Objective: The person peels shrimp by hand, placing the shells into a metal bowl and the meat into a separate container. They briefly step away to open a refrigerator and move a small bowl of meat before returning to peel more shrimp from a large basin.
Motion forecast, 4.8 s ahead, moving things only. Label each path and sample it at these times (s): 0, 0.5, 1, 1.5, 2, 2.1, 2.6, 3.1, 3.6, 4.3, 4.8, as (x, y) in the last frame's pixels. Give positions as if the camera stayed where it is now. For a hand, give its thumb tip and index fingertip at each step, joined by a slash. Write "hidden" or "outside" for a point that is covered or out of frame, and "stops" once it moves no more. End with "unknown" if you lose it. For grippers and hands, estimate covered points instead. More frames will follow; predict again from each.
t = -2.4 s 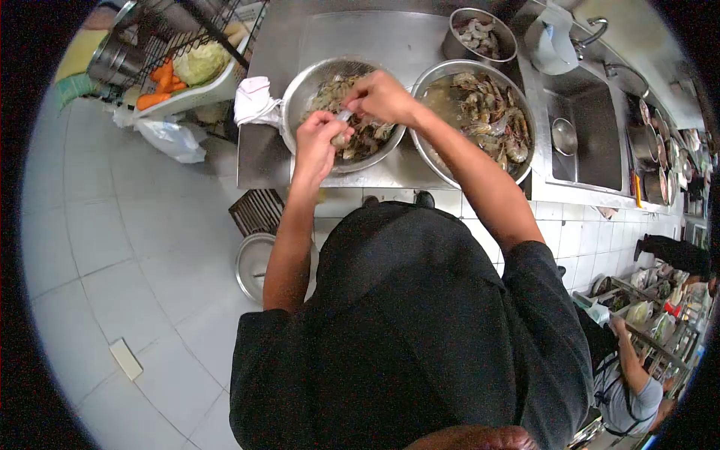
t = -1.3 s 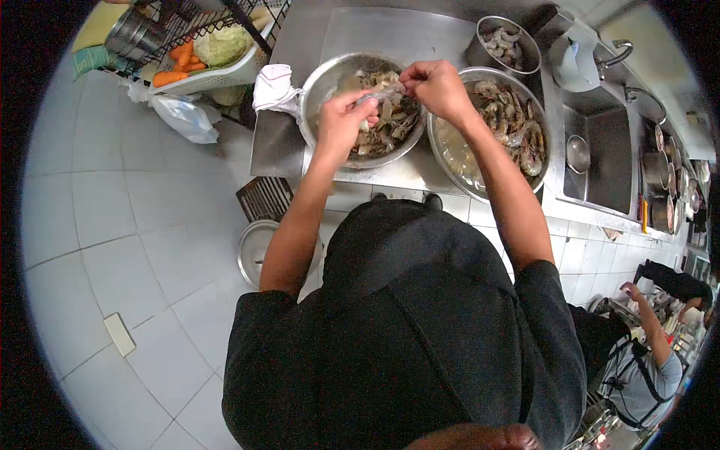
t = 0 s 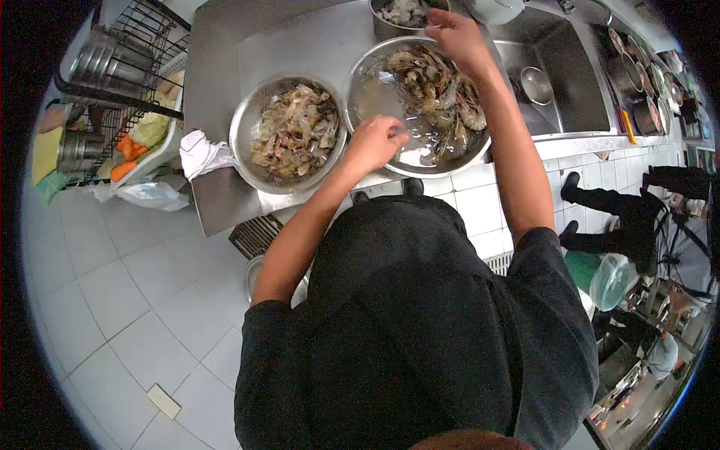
raw shrimp: hidden (435, 98) (385, 108) (307, 111) (246, 177) (239, 184) (241, 151) (397, 124) (375, 94) (309, 126) (268, 151)
left hand: (405, 136)/(397, 129) (406, 126)/(397, 122) (390, 111)/(383, 98) (300, 111)/(300, 102) (235, 163)/(243, 152) (233, 167)/(242, 160) (239, 148)/(237, 136) (388, 118)/(389, 111) (368, 98)/(373, 96) (273, 134)/(280, 127) (257, 152)/(261, 139)
right hand: (428, 28)/(425, 22) (443, 119)/(444, 115) (395, 120)/(387, 102) (314, 120)/(314, 108) (253, 162)/(248, 154) (254, 161)/(249, 154) (284, 115)/(283, 107) (404, 132)/(411, 127) (381, 102)/(378, 94) (283, 139)/(282, 131) (270, 141)/(266, 138)

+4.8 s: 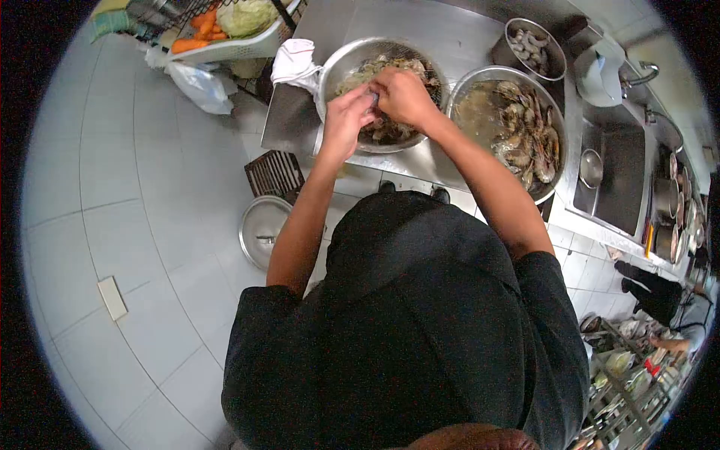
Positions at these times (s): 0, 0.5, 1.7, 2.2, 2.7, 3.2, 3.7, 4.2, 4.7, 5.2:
raw shrimp: (374, 99) (359, 105) (369, 106) (365, 104) (357, 111) (340, 131) (487, 104) hidden hidden hidden
raw shrimp: hidden hidden hidden hidden hidden hidden hidden (562, 129) (533, 125) (506, 118)
left hand: (366, 93)/(371, 85) (346, 104)/(347, 94) (371, 111)/(364, 86) (359, 110)/(358, 94) (352, 106)/(356, 98) (333, 127)/(337, 120) (492, 89)/(492, 89) (512, 140)/(504, 106) (499, 111)/(491, 95) (497, 113)/(494, 104)
right hand: (380, 91)/(377, 86) (398, 88)/(392, 70) (381, 87)/(376, 80) (388, 74)/(387, 68) (370, 103)/(369, 94) (382, 89)/(378, 69) (518, 170)/(518, 160) (562, 132)/(560, 139) (530, 135)/(537, 126) (512, 131)/(519, 114)

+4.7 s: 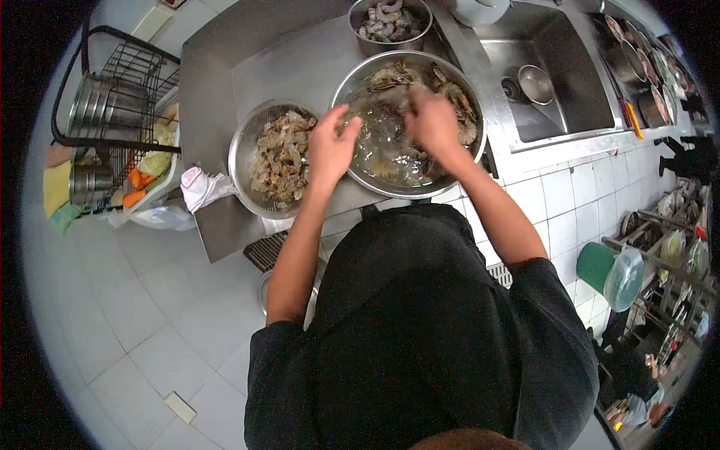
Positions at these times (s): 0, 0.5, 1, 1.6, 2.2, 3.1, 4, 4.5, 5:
raw shrimp: (409, 103) (372, 120) (309, 131) (255, 199) (292, 153) (350, 115) (264, 179) (267, 182) (255, 192)
left hand: (358, 122)/(347, 110) (360, 122)/(359, 112) (298, 135)/(298, 124) (245, 193)/(250, 185) (291, 160)/(288, 146) (346, 120)/(354, 119) (252, 174)/(251, 162) (266, 187)/(261, 166) (245, 201)/(245, 188)
right hand: (412, 115)/(414, 101) (382, 131)/(379, 108) (316, 137)/(312, 121) (263, 186)/(255, 180) (366, 127)/(366, 119) (358, 126)/(357, 119) (267, 173)/(256, 173) (271, 174)/(258, 171) (267, 155)/(256, 139)

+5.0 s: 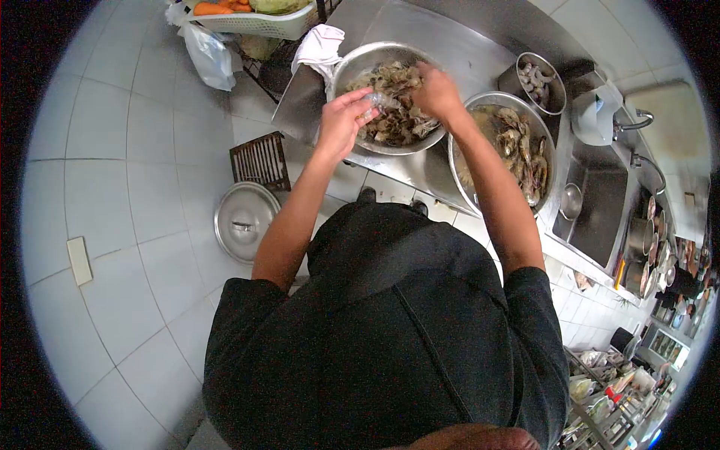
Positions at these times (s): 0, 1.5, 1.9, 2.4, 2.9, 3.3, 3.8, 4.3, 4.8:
raw shrimp: (381, 102) (400, 84) (402, 74) (380, 106) (390, 132) hidden hidden hidden hidden
raw shrimp: hidden hidden hidden hidden hidden hidden (510, 161) (504, 145) (442, 89)
left hand: (368, 101)/(371, 91) (369, 106)/(368, 96) (414, 87)/(400, 58) (379, 92)/(387, 100) (401, 109)/(408, 114) (484, 126)/(479, 114) (479, 179)/(480, 171) (501, 146)/(496, 136) (439, 86)/(442, 76)
right hand: (415, 87)/(415, 67) (413, 65)/(413, 56) (417, 55)/(415, 52) (436, 46)/(434, 41) (405, 115)/(396, 106) (516, 118)/(511, 115) (518, 166)/(512, 155) (509, 156)/(510, 144) (454, 97)/(458, 93)

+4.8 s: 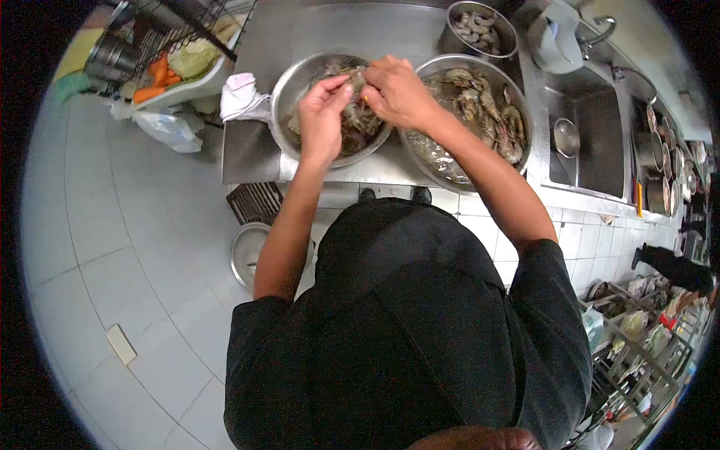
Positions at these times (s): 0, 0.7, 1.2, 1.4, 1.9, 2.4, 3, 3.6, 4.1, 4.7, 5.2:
raw shrimp: (353, 88) (271, 144) (432, 109) (445, 137) (455, 125) (451, 124) (449, 136) (441, 137) (444, 141) (455, 132) (430, 114)
left hand: (349, 87)/(348, 75) (260, 143)/(271, 130) (429, 113)/(428, 100) (438, 127)/(438, 116) (457, 118)/(457, 119) (450, 127)/(451, 122) (447, 120)/(454, 134) (435, 128)/(437, 124) (447, 131)/(430, 112) (462, 121)/(465, 111) (427, 119)/(425, 104)
right hand: (368, 90)/(373, 84) (299, 102)/(303, 98) (453, 134)/(454, 135) (460, 142)/(460, 139) (460, 128)/(465, 123) (458, 134)/(459, 125) (451, 140)/(452, 140) (446, 139)/(449, 140) (449, 139)/(448, 133) (468, 129)/(463, 116) (442, 101)/(440, 97)

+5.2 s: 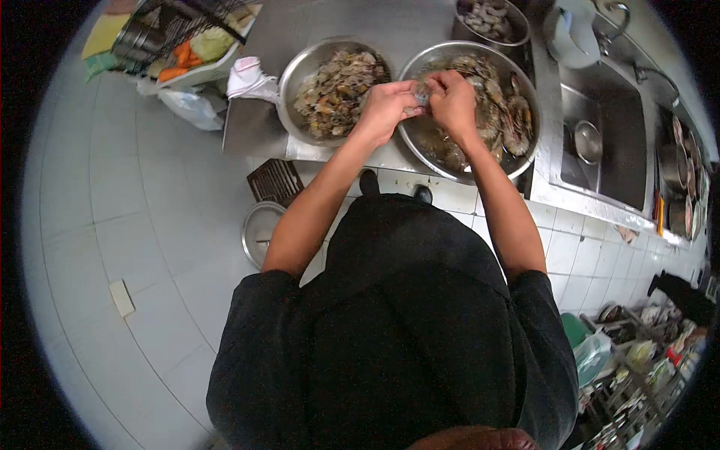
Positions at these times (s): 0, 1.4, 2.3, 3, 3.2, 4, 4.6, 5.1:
raw shrimp: (421, 94) (359, 111) (401, 96) hidden hidden hidden hidden hidden
raw shrimp: hidden hidden hidden (512, 87) (504, 87) (347, 92) (359, 93) (453, 106)
left hand: (415, 99)/(417, 85) (359, 108)/(352, 82) (396, 91)/(402, 84) (450, 130)/(450, 115) (452, 98)/(448, 78) (337, 85)/(338, 78) (355, 91)/(358, 80) (447, 95)/(451, 91)
right hand: (433, 82)/(432, 78) (368, 102)/(360, 92) (451, 124)/(447, 113) (492, 103)/(496, 97) (490, 95)/(495, 92) (355, 92)/(345, 82) (406, 69)/(408, 68) (452, 110)/(453, 117)

